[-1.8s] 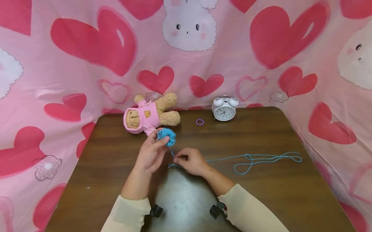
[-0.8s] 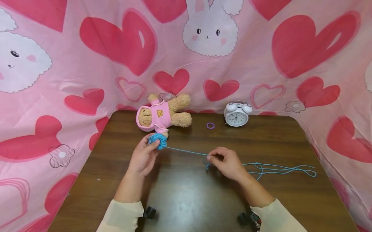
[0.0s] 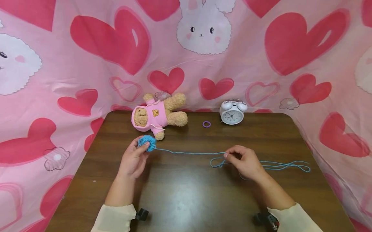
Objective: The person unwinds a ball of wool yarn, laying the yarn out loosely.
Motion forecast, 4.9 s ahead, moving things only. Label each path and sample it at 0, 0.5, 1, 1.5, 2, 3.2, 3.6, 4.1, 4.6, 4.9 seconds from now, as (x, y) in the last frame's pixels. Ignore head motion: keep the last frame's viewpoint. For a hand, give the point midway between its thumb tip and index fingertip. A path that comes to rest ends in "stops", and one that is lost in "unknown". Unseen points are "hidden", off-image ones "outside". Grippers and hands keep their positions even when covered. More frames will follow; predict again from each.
ball of blue yarn: (147, 143) (143, 144) (139, 144) (139, 144) (134, 144) (121, 144) (118, 145) stops
left hand: (145, 140) (141, 141) (137, 141) (135, 141) (131, 140) (116, 140) (114, 140) (113, 140) (110, 140) (107, 142)
right hand: (226, 156) (240, 158) (253, 159) (261, 159) (278, 159) (309, 163) (314, 163) (314, 164) stops

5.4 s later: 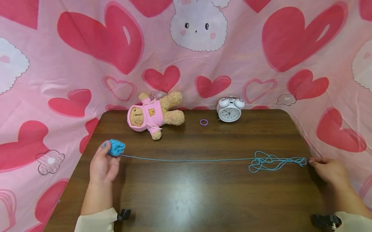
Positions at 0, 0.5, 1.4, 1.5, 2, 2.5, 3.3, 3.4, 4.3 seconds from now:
ball of blue yarn: (116, 148) (120, 146) (128, 144) (129, 144) (133, 144) (136, 143) (138, 143) (138, 143) (153, 143)
left hand: (106, 142) (111, 140) (119, 140) (121, 140) (126, 140) (131, 141) (139, 140) (139, 140) (154, 141)
right hand: (316, 161) (308, 157) (258, 146) (253, 146) (234, 147) (219, 148) (196, 153) (193, 154) (167, 159)

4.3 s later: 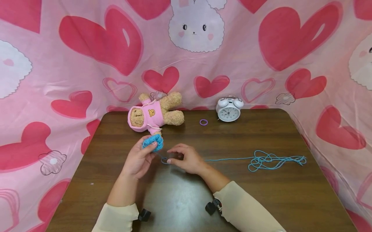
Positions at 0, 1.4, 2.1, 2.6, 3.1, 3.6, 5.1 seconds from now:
ball of blue yarn: (153, 143) (150, 147) (147, 146) (144, 148) (140, 145) (139, 148) (125, 148)
left hand: (154, 140) (144, 141) (137, 141) (134, 143) (129, 142) (128, 144) (114, 145)
right hand: (167, 158) (183, 157) (197, 156) (208, 152) (218, 153) (234, 148) (284, 144)

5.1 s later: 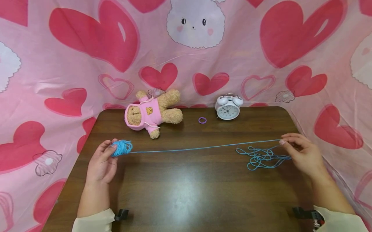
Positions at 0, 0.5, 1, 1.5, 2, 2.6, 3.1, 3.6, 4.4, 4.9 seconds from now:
ball of blue yarn: (122, 148) (118, 149) (117, 148) (114, 149) (113, 150) (122, 148) (128, 147) (132, 145) (136, 144) (138, 144)
left hand: (110, 145) (106, 145) (103, 146) (100, 146) (98, 147) (109, 144) (115, 143) (120, 141) (126, 138) (134, 141)
right hand: (284, 143) (302, 145) (313, 149) (313, 156) (311, 159) (310, 156) (293, 148) (271, 143) (238, 141) (221, 144)

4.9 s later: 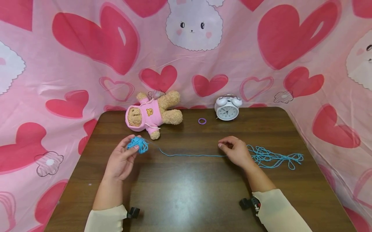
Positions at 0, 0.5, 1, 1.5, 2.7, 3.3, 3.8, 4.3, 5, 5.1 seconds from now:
ball of blue yarn: (138, 145) (142, 147) (146, 148) (148, 148) (143, 148) (142, 147) (143, 147) (146, 154) (138, 146) (138, 147)
left hand: (134, 142) (138, 142) (144, 142) (145, 143) (139, 143) (134, 142) (133, 144) (134, 146) (125, 143) (125, 144)
right hand: (220, 144) (201, 148) (183, 150) (170, 152) (187, 148) (198, 150) (210, 147) (221, 138) (234, 140) (236, 140)

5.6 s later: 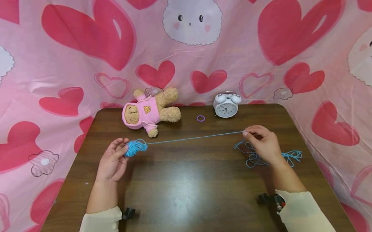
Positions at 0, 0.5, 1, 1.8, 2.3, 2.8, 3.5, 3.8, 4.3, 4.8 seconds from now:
ball of blue yarn: (135, 148) (134, 149) (130, 144) (128, 146) (123, 144) (119, 146) (107, 149) (103, 149) (106, 149) (110, 148)
left hand: (123, 144) (120, 144) (117, 142) (125, 142) (122, 141) (116, 142) (103, 144) (98, 145) (101, 144) (107, 144)
right hand: (246, 133) (260, 130) (269, 133) (267, 136) (269, 138) (281, 141) (298, 143) (306, 145) (310, 155) (311, 155)

